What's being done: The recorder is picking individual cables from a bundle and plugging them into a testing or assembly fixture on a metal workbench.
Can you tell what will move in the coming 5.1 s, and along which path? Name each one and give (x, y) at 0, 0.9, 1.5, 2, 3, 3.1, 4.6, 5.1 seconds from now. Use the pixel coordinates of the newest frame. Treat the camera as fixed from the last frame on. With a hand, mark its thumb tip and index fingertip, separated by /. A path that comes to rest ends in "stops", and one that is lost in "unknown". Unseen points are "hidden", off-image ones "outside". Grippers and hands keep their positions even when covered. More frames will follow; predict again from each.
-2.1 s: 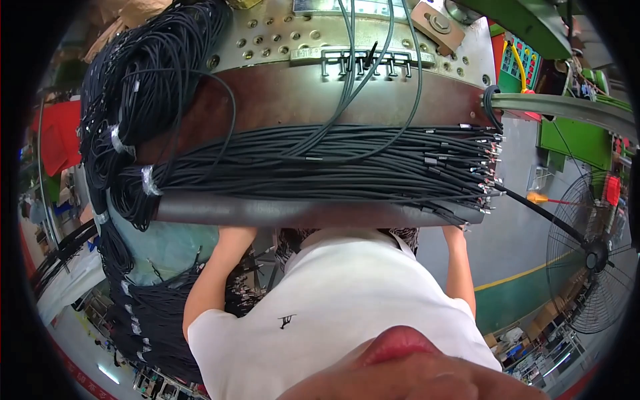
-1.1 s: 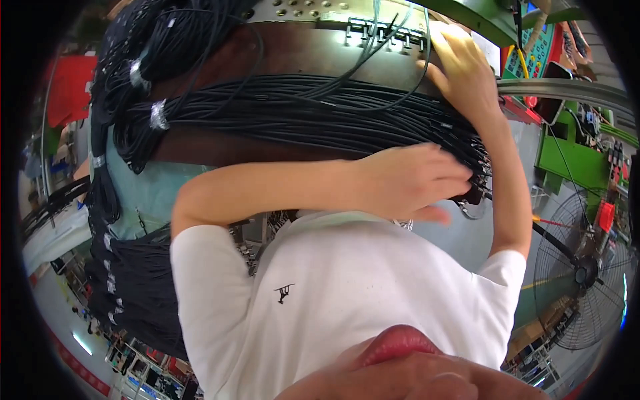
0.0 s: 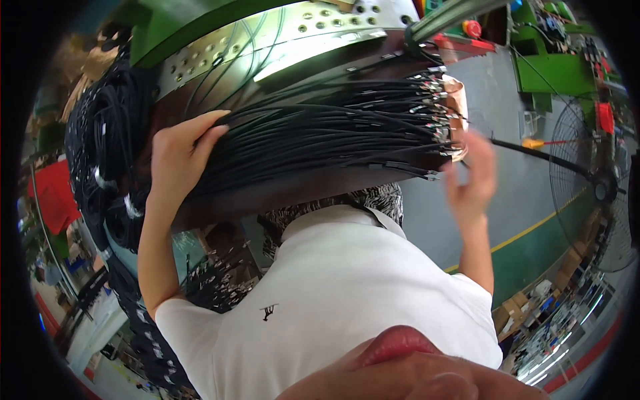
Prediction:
set of four black cables: hidden (365, 125) (303, 129) (308, 127) (303, 123) (305, 124) (328, 137) (340, 138)
left hand: (219, 134)/(221, 118) (371, 144)/(380, 144) (283, 136)/(314, 141) (295, 137)/(315, 137) (285, 130)/(314, 144) (287, 130)/(315, 143) (317, 146)/(346, 165) (330, 149)/(352, 166)
right hand: (438, 163)/(460, 134) (409, 79)/(363, 83) (335, 71)/(327, 55) (329, 84)/(317, 79) (330, 90)/(313, 90) (331, 89)/(313, 89) (326, 79)/(324, 68) (344, 70)/(347, 58)

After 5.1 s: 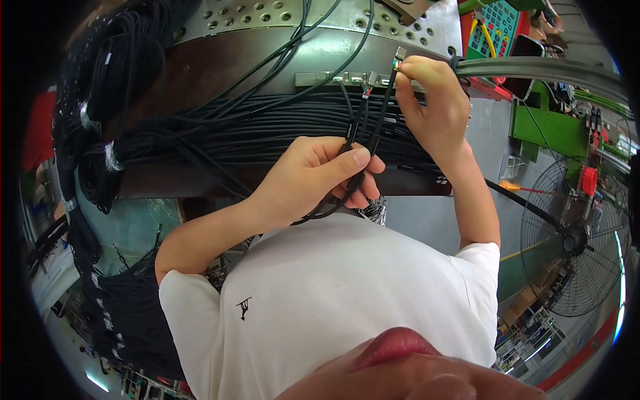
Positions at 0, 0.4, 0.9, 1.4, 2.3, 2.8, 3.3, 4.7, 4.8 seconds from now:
metal fixture bar: (358, 80) (358, 80) (358, 80) (358, 80) (358, 80) (358, 80) (358, 80) (346, 82) (345, 82)
set of four black cables: (280, 60) (280, 60) (280, 60) (280, 60) (280, 60) (320, 29) (327, 19) hidden hidden
set of four black cables: (362, 140) (351, 125) (360, 144) (356, 141) (376, 143) (377, 144) (370, 149) (351, 172) (351, 173)
left hand: (363, 150)/(376, 171) (346, 129)/(363, 118) (362, 121)/(370, 162) (307, 160)/(289, 193) (334, 103)/(338, 89) outside outside (313, 91)/(314, 74) (315, 90)/(315, 75)
right hand: (391, 77)/(404, 68) (394, 86)/(395, 76) (389, 111)/(379, 100) (402, 114)/(411, 106) (414, 90)/(409, 82) (416, 81)/(410, 72) outside (355, 100)/(367, 106) (358, 99)/(367, 106)

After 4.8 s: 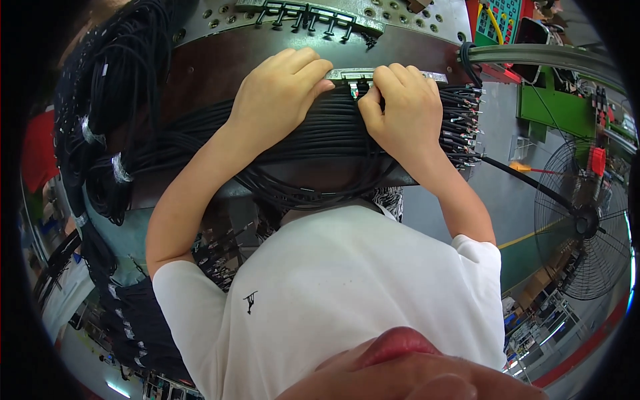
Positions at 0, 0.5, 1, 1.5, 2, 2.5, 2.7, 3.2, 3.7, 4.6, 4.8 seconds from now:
metal fixture bar: (362, 74) (353, 76) (363, 76) (370, 82) (351, 52) hidden hidden hidden hidden hidden hidden
set of four black cables: (370, 165) (367, 169) (380, 154) (377, 162) (381, 144) (313, 34) (332, 37) (339, 45) stops
left hand: (330, 84)/(328, 68) (331, 84)/(328, 70) (332, 87)/(330, 66) (340, 103)/(331, 74) (327, 64)/(323, 29) outside outside outside outside outside outside
right hand: (374, 91)/(383, 97) (352, 95)/(370, 95) (389, 94)/(403, 91) (383, 110)/(390, 105) (390, 58)/(380, 37) outside outside outside outside outside outside

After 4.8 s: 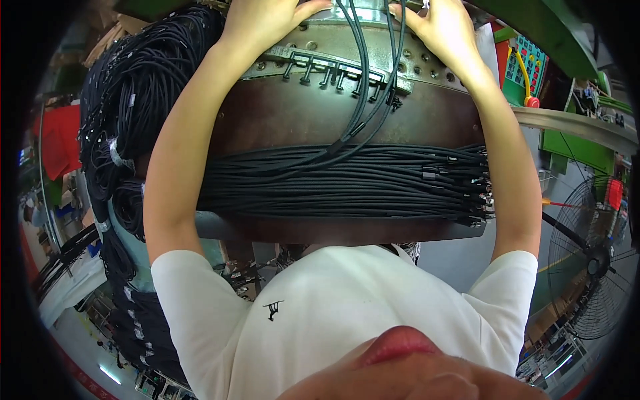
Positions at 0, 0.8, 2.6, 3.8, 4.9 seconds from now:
black plastic molding runner: (333, 75) (333, 75) (392, 54) hidden hidden
set of four black cables: hidden hidden hidden (476, 200) (390, 184)
left hand: (319, 6)/outside (260, 217)/(257, 211) (333, 104)/(329, 70) (487, 210)/(465, 216) (395, 199)/(399, 216)
right hand: (402, 6)/outside (437, 211)/(444, 198) (426, 59)/(438, 71) (449, 232)/(453, 213) (438, 158)/(434, 150)

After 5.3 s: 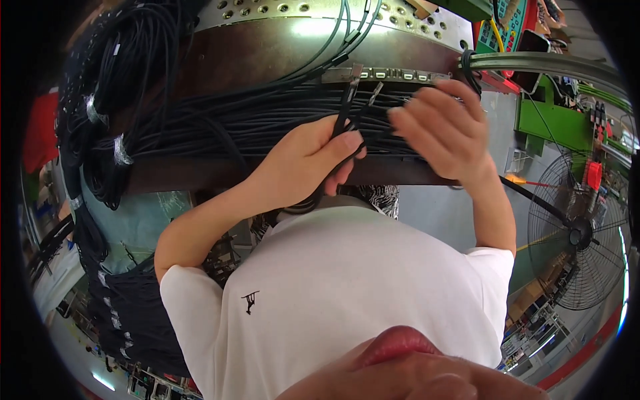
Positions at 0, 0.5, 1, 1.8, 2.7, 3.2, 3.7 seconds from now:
set of four black cables: (345, 122) (264, 70) (254, 75) (343, 115) (338, 106) (326, 102) (356, 105)
left hand: (353, 134)/(352, 154) (276, 73)/(281, 90) (267, 81)/(270, 101) (357, 119)/(359, 145) (340, 104)/(363, 131) (338, 98)/(366, 102) (354, 102)/(369, 127)
right hand: (409, 121)/(406, 114) (299, 94)/(298, 73) (432, 99)/(436, 93) (397, 106)/(396, 87) (367, 92)/(360, 82) (394, 84)/(391, 77) (384, 85)/(384, 79)

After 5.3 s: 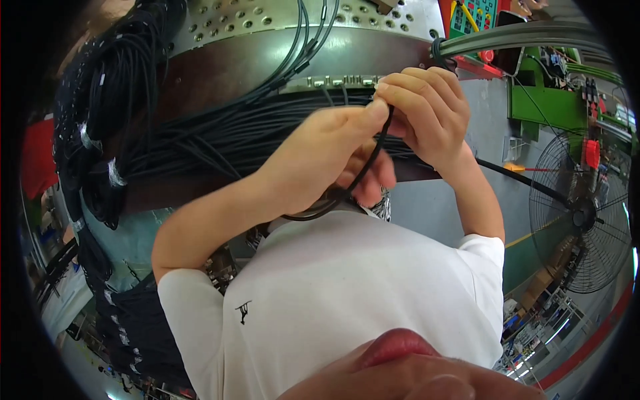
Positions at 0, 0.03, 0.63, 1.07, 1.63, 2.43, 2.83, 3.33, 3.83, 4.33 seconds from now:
metal fixture bar: hidden hidden hidden hidden hidden outside (323, 30) stops
set of four black cables: (300, 55) (300, 55) (300, 55) (300, 55) (320, 22) (235, 39) hidden hidden hidden hidden
set of four black cables: (372, 150) (372, 146) (369, 128) (362, 130) (357, 130) (357, 130) (351, 141) (287, 18) (299, 31) (299, 33)
left hand: (377, 102)/(395, 142) (378, 88)/(397, 129) (369, 161)/(363, 174) (327, 134)/(334, 138) outside (216, 63)/(205, 96) (156, 74)/(202, 92) outside outside outside
right hand: (378, 99)/(380, 81) (380, 103)/(383, 81) (404, 74)/(409, 68) (392, 82)/(396, 77) (402, 52)/(389, 42) (349, 9)/(349, 6) (352, 87)/(351, 64) outside outside outside

